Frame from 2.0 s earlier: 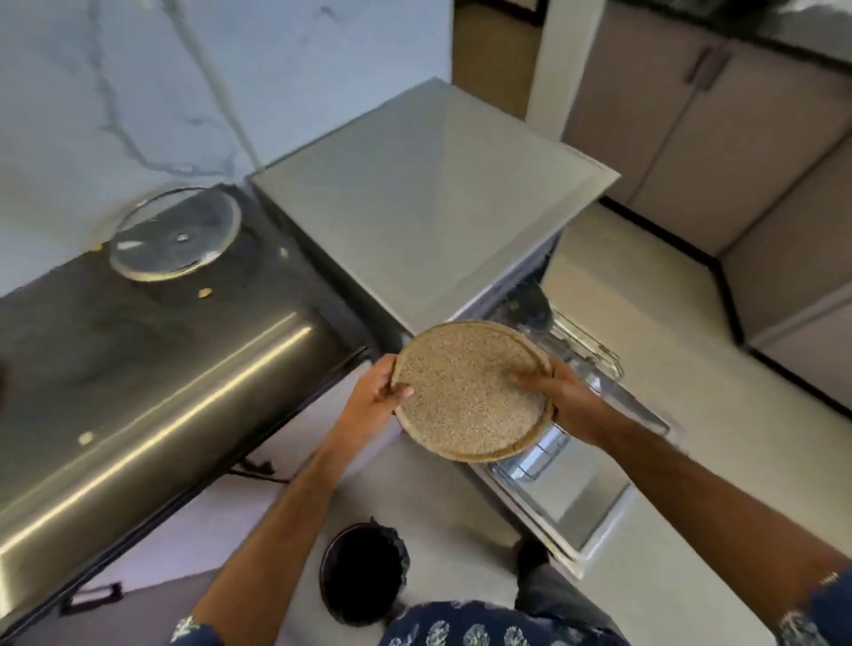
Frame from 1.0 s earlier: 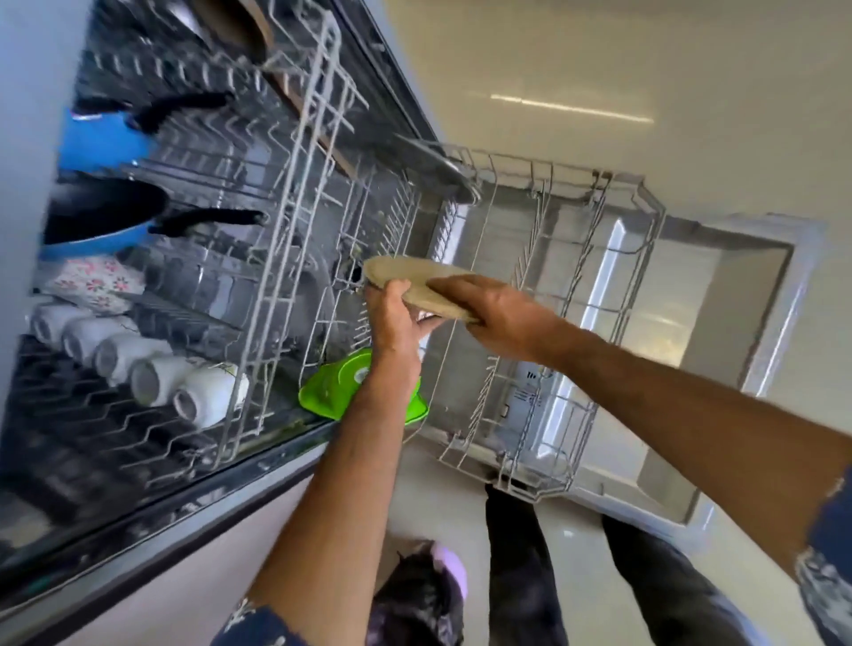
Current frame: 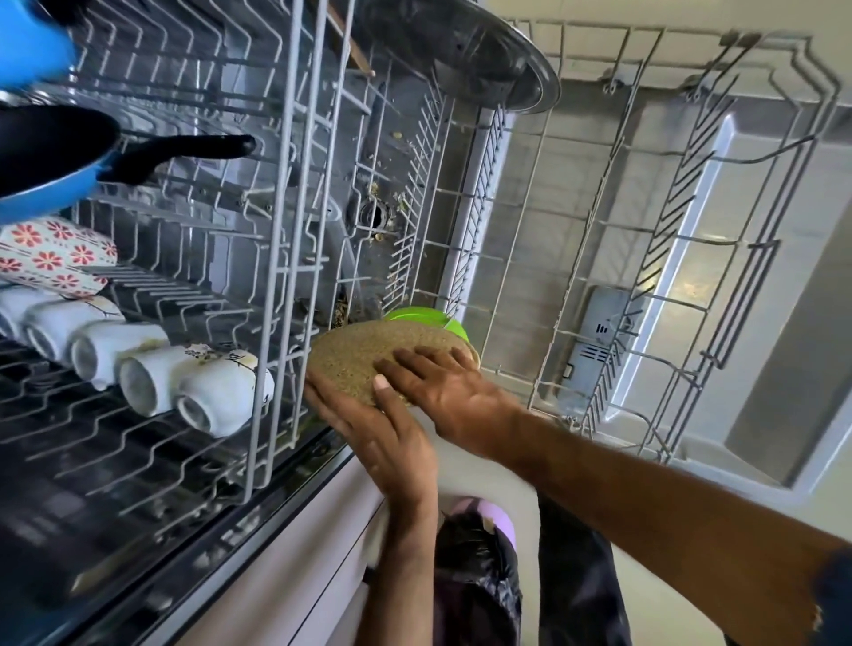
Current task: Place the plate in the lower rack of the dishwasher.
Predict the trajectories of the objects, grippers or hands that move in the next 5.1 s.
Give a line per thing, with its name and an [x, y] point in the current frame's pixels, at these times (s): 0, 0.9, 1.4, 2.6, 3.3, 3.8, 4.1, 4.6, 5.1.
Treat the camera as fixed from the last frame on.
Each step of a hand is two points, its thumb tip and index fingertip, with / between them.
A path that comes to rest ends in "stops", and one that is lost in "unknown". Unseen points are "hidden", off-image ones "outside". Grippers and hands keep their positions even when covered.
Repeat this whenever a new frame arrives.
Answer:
beige speckled plate: [390, 362] [408, 343] [405, 368] stops
round green plate: hidden hidden hidden outside outside outside hidden hidden [490, 402]
left hand: [373, 379]/[310, 370] [408, 368]/[367, 347] [474, 551]/[390, 474] outside outside outside unknown
right hand: [430, 396]/[381, 349] [472, 386]/[448, 339] [558, 527]/[529, 405] outside outside outside unknown

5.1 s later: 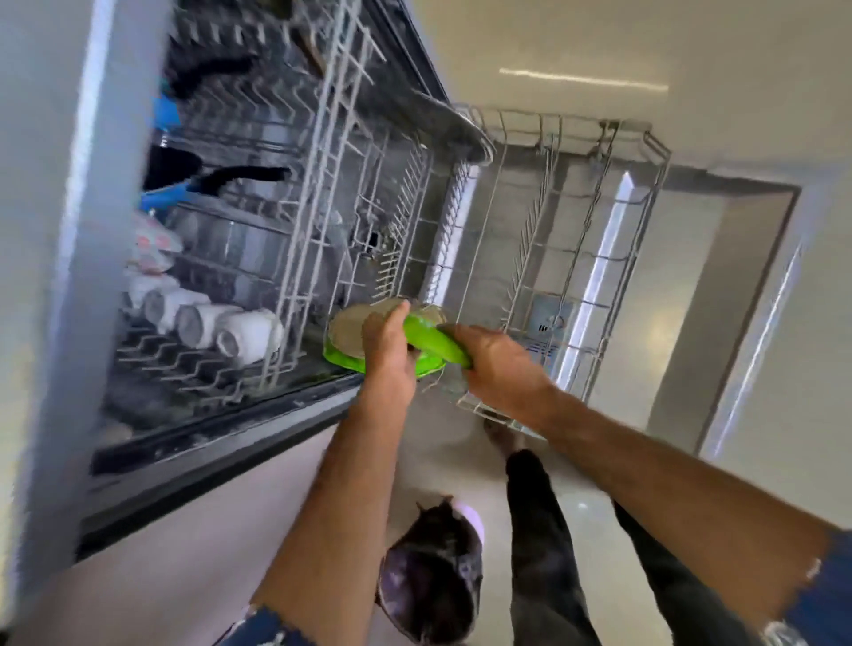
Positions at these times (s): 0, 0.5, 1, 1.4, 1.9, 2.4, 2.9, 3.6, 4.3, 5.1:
round green plate: [429, 338] [377, 314] [379, 304] [387, 310] [400, 309] [387, 325] stops
left hand: [415, 292]/[410, 316] [357, 308]/[328, 302] [352, 297]/[338, 294] [365, 301]/[355, 299] [389, 305]/[379, 291] [432, 385]/[408, 344] outside outside outside outside
right hand: [468, 370]/[442, 338] [416, 320]/[383, 295] [409, 307]/[384, 284] [406, 329]/[383, 288] [418, 311]/[406, 297] [465, 370]/[445, 308] outside outside outside outside

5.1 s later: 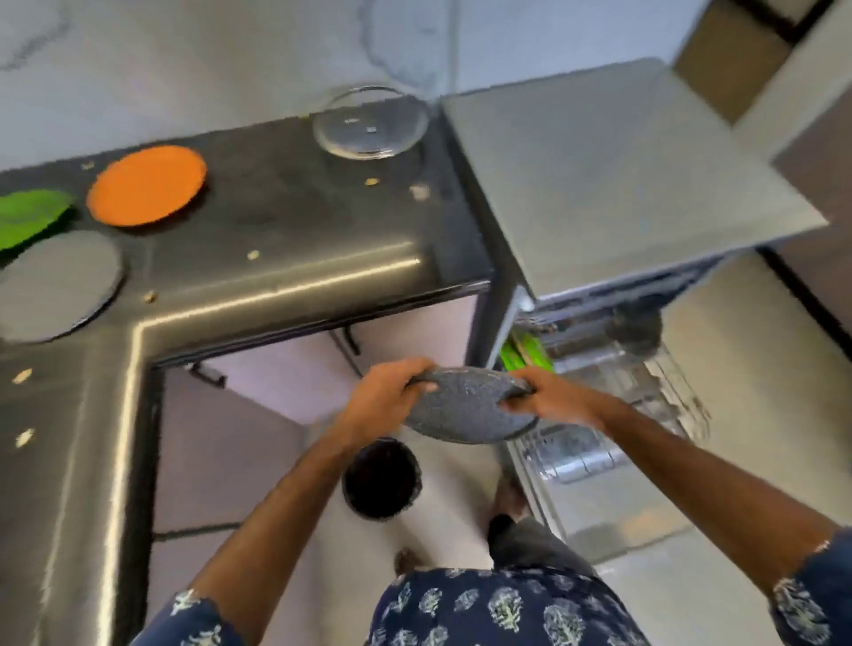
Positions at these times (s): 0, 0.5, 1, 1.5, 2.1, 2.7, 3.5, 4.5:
grey speckled plate: [467, 405] [601, 397] [560, 353] [539, 343] [538, 340] [527, 352] stops
left hand: [433, 386]/[431, 381] [585, 391]/[590, 374] [563, 344]/[550, 328] [560, 330]/[540, 318] [565, 330]/[545, 317] [551, 343]/[540, 325] [579, 409]/[577, 374] [142, 621]/[67, 603]
right hand: [503, 412]/[493, 407] [635, 417]/[621, 398] [575, 372]/[575, 351] [551, 354]/[555, 336] [565, 350]/[565, 333] [548, 368]/[552, 346] [595, 408]/[608, 378] [200, 528]/[147, 483]

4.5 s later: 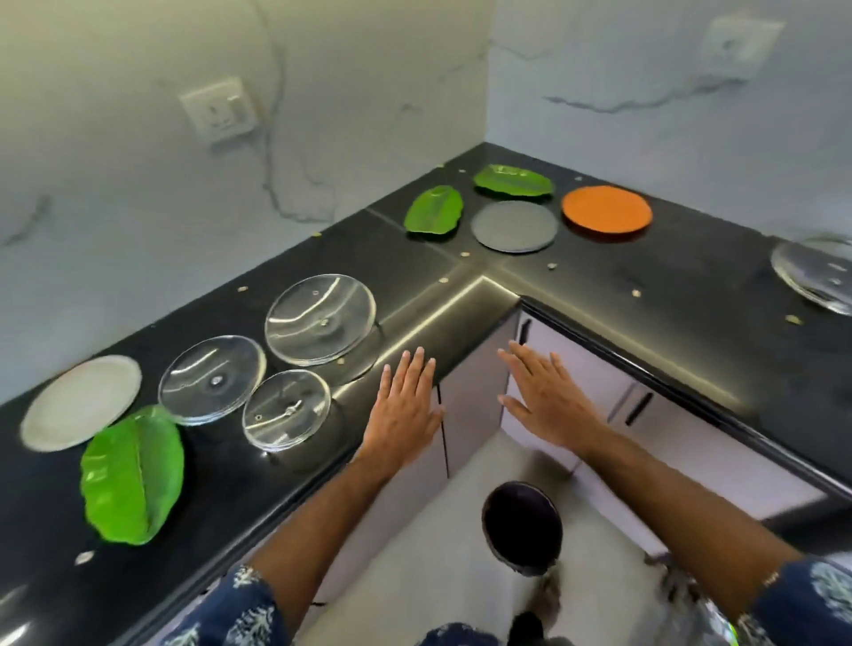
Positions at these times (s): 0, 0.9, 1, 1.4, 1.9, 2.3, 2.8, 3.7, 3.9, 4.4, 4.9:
green leaf-shaped plate: [434, 210] [434, 210] [434, 210] [434, 207] [467, 177] [660, 351] outside outside outside outside [815, 645]
left hand: [440, 404]/[427, 361] [437, 267]/[428, 246] [435, 255]/[428, 235] [421, 236]/[427, 235] [461, 158]/[458, 155] [637, 401]/[638, 403] outside outside outside outside outside
right hand: [502, 396]/[504, 349] [477, 286]/[483, 261] [473, 287]/[484, 265] [472, 289]/[485, 267] [505, 240]/[509, 243] [671, 364]/[662, 353] outside outside outside outside outside

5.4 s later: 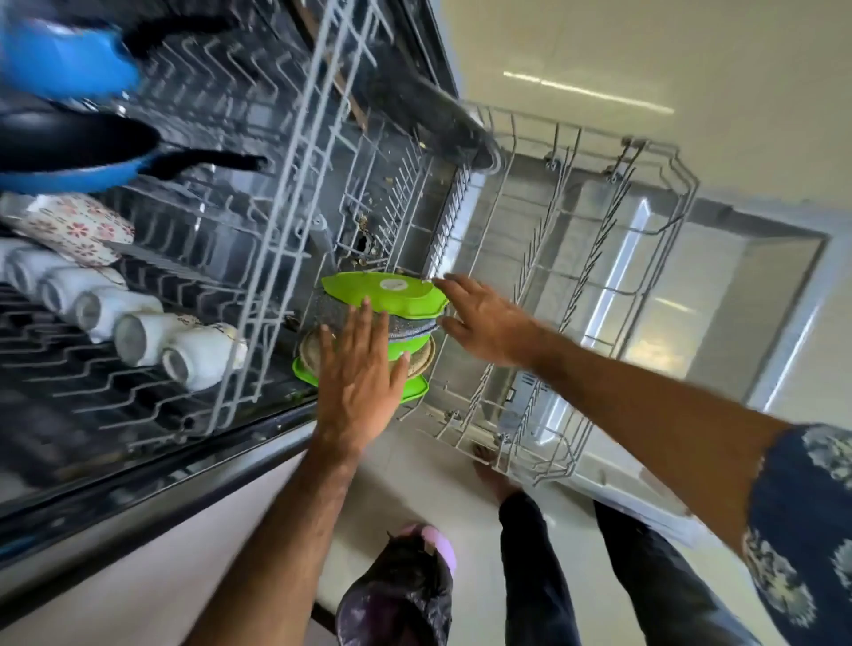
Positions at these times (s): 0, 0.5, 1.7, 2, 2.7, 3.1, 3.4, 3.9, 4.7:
grey speckled plate: outside outside outside outside outside outside hidden hidden [516, 293]
left hand: [402, 351]/[376, 315] outside outside outside outside outside outside outside [426, 415]/[413, 371]
right hand: [439, 319]/[438, 276] outside/[241, 637] outside outside outside outside unknown

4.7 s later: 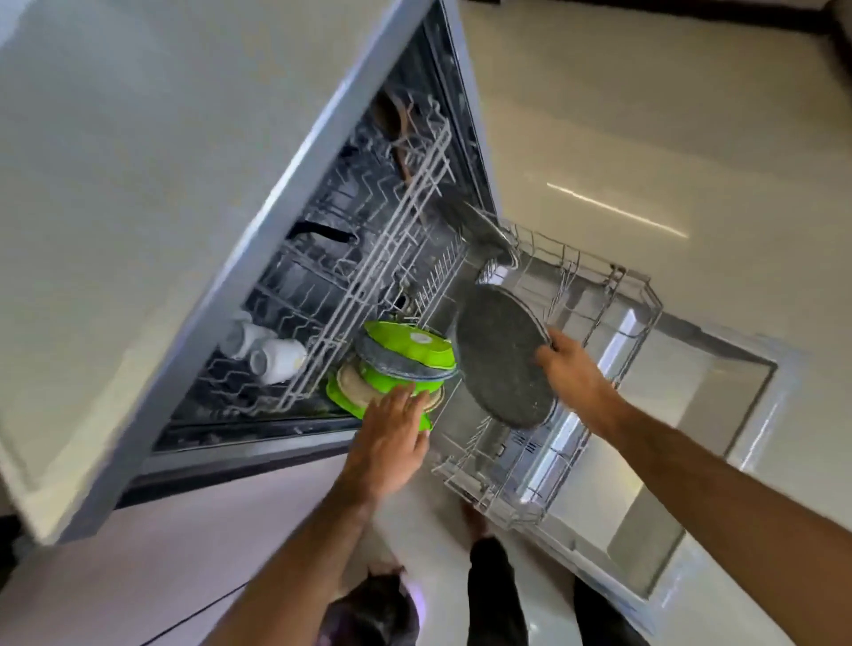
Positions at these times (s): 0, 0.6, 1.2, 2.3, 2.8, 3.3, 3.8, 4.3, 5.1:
grey speckled plate: [505, 354] [416, 316] [400, 324] [409, 334] [411, 340] [411, 340] hidden hidden hidden
left hand: [427, 433]/[424, 401] [409, 380]/[384, 348] [403, 373]/[364, 340] [409, 362]/[388, 332] [418, 412]/[395, 372] outside outside outside outside
right hand: [536, 347]/[519, 332] [448, 332]/[433, 310] [427, 341]/[406, 315] [409, 361]/[409, 331] [458, 407]/[450, 350] outside/[212, 566] outside outside outside

